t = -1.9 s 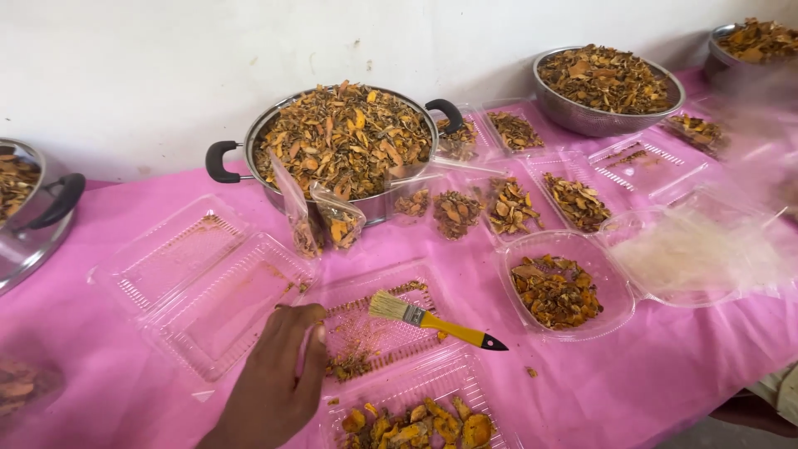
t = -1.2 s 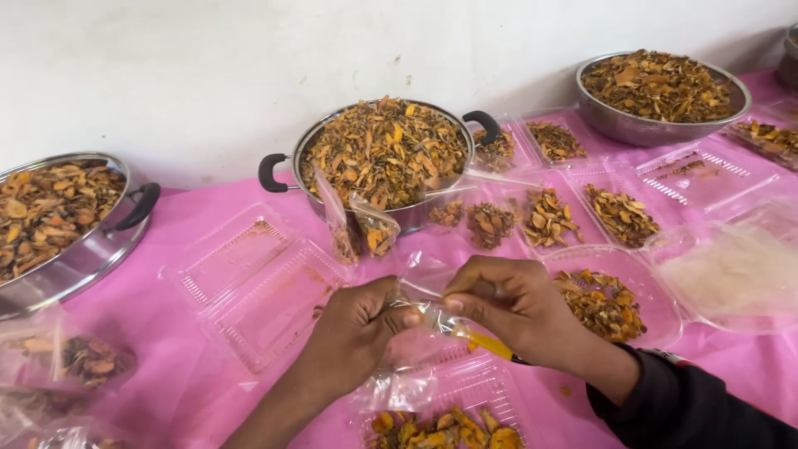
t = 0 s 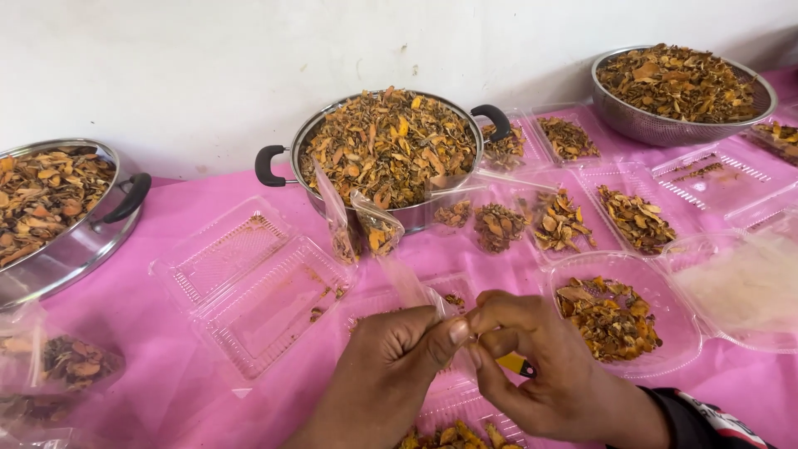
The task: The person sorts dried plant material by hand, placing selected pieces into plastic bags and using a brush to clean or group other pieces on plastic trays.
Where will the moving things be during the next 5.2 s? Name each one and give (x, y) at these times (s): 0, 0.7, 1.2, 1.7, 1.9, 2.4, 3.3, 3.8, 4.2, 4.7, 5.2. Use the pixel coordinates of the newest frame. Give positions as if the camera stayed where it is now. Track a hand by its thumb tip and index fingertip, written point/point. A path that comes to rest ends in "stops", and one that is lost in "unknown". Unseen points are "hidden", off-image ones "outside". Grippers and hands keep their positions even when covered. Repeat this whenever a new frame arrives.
clear plastic zip bag: (426, 306) (432, 318) (413, 326) (444, 319) (441, 319) (449, 310) (579, 311) (592, 289) (595, 296) (562, 286) (565, 286)
left hand: (464, 325)/(430, 370) (506, 386)/(475, 329) (489, 383)/(436, 278) (380, 303)/(357, 308) (366, 312)/(336, 335) (382, 292)/(379, 273) (636, 395)/(566, 288) (626, 346)/(574, 269) (647, 361)/(566, 251) (596, 322)/(559, 256) (592, 315)/(557, 254)
right hand: (472, 360)/(470, 329) (500, 325)/(464, 331) (485, 319)/(466, 330) (522, 306)/(495, 302) (516, 307)/(491, 301) (512, 307)/(488, 303) (609, 326)/(571, 329) (641, 339)/(606, 316) (638, 341)/(607, 332) (662, 312)/(634, 273) (621, 334)/(606, 322)

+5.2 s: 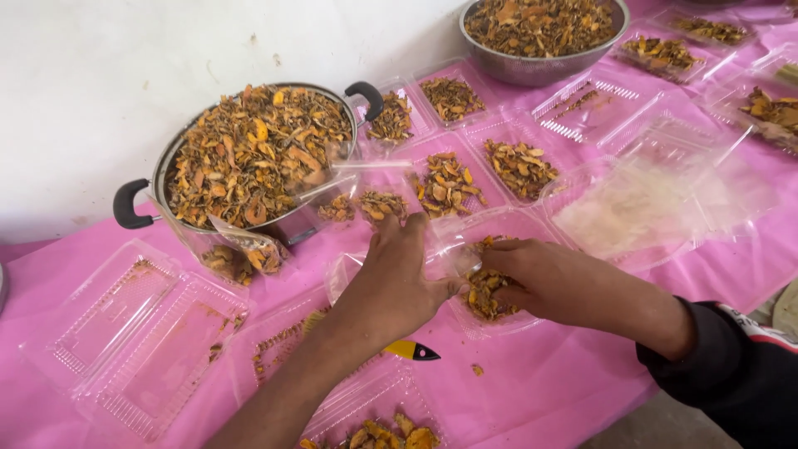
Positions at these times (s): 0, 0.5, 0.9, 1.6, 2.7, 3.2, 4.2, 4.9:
clear plastic zip bag: (439, 259) (449, 253) (457, 248) (437, 231) (448, 231) (451, 231) (432, 242) (442, 244)
small bunch of dried orange plant pieces: (489, 281) (513, 229) (493, 231) (486, 278) (514, 205) (509, 287) (491, 292) (501, 281)
left hand: (465, 283)/(429, 228) (476, 284)/(440, 235) (493, 284)/(455, 253) (461, 277)/(426, 203) (465, 286)/(431, 214) (487, 277)/(446, 206) (471, 289)/(422, 197) (474, 292)/(427, 203)
right hand: (504, 290)/(491, 282) (514, 236)/(507, 234) (481, 242)/(484, 238) (479, 297)/(488, 273) (511, 225)/(491, 202) (486, 238)/(477, 190) (501, 305)/(459, 287) (511, 297)/(478, 279)

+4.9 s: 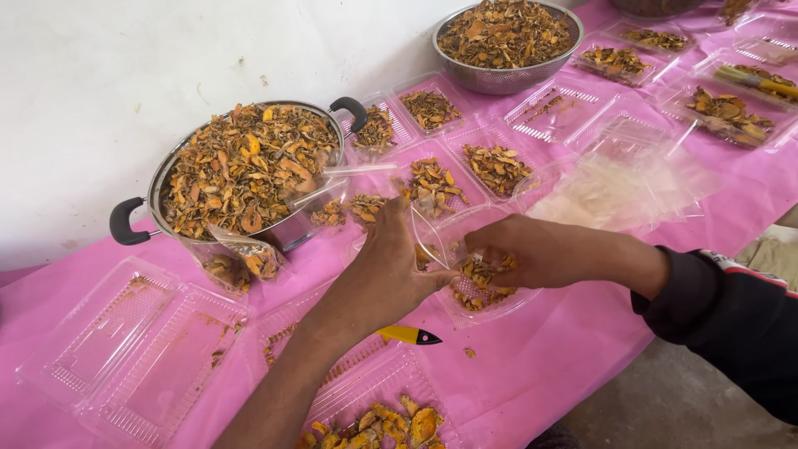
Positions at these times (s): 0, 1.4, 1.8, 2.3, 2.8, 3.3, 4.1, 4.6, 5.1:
clear plastic zip bag: (426, 237) (444, 234) (420, 223) (410, 223) (429, 234) (428, 240) (420, 239) (422, 234) (425, 231)
small bunch of dried orange plant pieces: (484, 271) (466, 221) (485, 276) (485, 276) (483, 283) (487, 285) (491, 274) (496, 222) (435, 213)
left hand: (458, 278)/(410, 201) (477, 271)/(439, 225) (456, 265)/(417, 210) (448, 262)/(400, 189) (460, 275)/(417, 210) (463, 280)/(406, 189) (452, 285)/(409, 218) (456, 287)/(417, 226) (453, 272)/(414, 225)
right hand: (493, 283)/(462, 269) (473, 240)/(443, 226) (476, 202)/(428, 202) (500, 278)/(468, 253) (502, 287)/(485, 264) (502, 292)/(505, 283) (501, 275)/(499, 255) (506, 212)/(508, 198) (437, 226)/(434, 206)

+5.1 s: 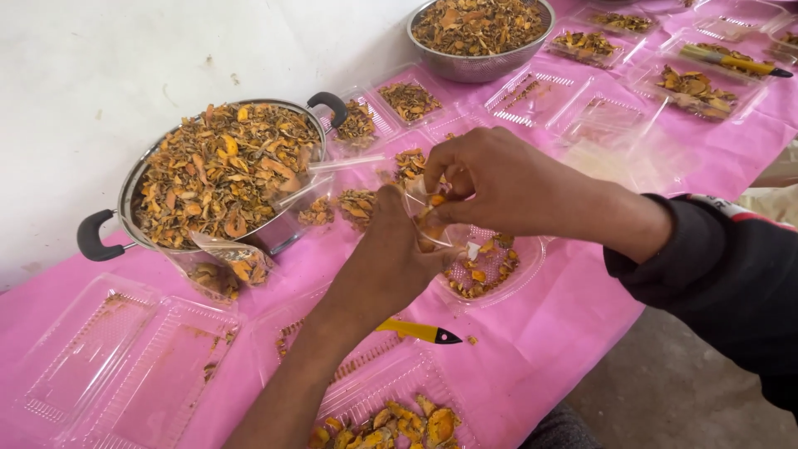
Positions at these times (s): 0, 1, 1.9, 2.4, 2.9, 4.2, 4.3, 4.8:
clear plastic zip bag: (424, 222) (410, 223) (405, 216) (402, 210) stops
small bunch of dried orange plant pieces: (436, 202) (450, 280) (450, 280) (450, 280) (441, 290) (443, 171) (429, 176) (461, 285)
left hand: (455, 261)/(411, 217) (455, 259)/(396, 203) (445, 255)/(391, 206) (445, 255)/(390, 200) (442, 258)/(389, 202) (431, 262)/(382, 216) (431, 260)/(383, 217) (432, 248)/(384, 208)
right hand: (436, 216)/(432, 195) (469, 266)/(447, 241) (457, 288)/(440, 257) (457, 300)/(439, 266) (449, 303)/(420, 281) (449, 193)/(441, 176) (429, 204)/(417, 186) (456, 205)/(453, 208)

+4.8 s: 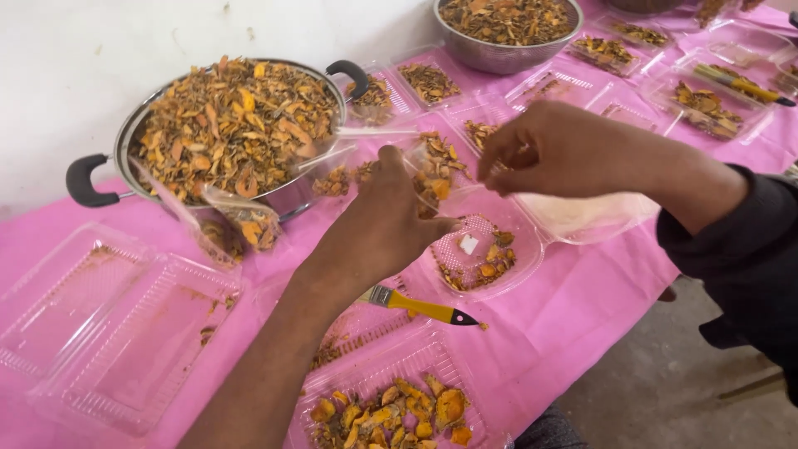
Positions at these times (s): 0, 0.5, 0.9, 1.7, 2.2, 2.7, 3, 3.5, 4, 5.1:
clear plastic zip bag: (429, 185) (430, 180) (433, 181) (444, 193) (426, 190) stops
small bunch of dried orange plant pieces: (486, 264) (480, 273) (487, 265) (477, 169) (488, 280) stops
left hand: (462, 224)/(413, 179) (456, 230)/(412, 173) (461, 234)/(414, 169) (472, 237)/(433, 173) (463, 236)/(406, 165) (458, 237)/(406, 168) (456, 233)/(404, 166) (457, 235)/(408, 174) (454, 234)/(408, 180) (451, 234)/(405, 173)
right hand: (487, 184)/(482, 188) (497, 274)/(518, 258) (503, 253)/(516, 254) (467, 164)/(454, 155) (534, 245)/(464, 213) (483, 273)/(460, 247) (526, 264)/(452, 240) (498, 293)/(437, 236) (469, 284)/(452, 243) (460, 295)/(477, 301)

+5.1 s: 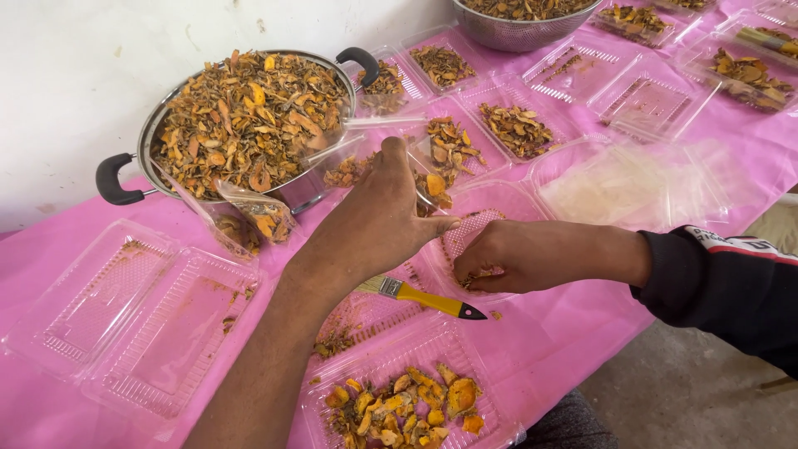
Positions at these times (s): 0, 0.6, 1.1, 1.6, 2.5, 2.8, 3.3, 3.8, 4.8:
clear plastic zip bag: (430, 183) (428, 182) (414, 172) (414, 174) (419, 178) (419, 178) (417, 182) stops
small bunch of dried orange plant pieces: (476, 274) (488, 142) (414, 178) (411, 178) (435, 174) (430, 167) (425, 178) (423, 181) (419, 182)
left hand: (456, 225)/(409, 164) (457, 221)/(418, 171) (452, 213)/(401, 170) (446, 212)/(398, 167) (448, 216)/(403, 179) (448, 219)/(407, 178) (444, 223)/(402, 178) stops
right hand: (468, 286)/(486, 293) (483, 163)/(477, 157) (485, 156)/(466, 158) (476, 284)/(457, 273) (466, 279)/(485, 285) (464, 279)/(471, 280) (458, 285)/(480, 285) (469, 230)/(478, 232) (482, 285)/(460, 285)

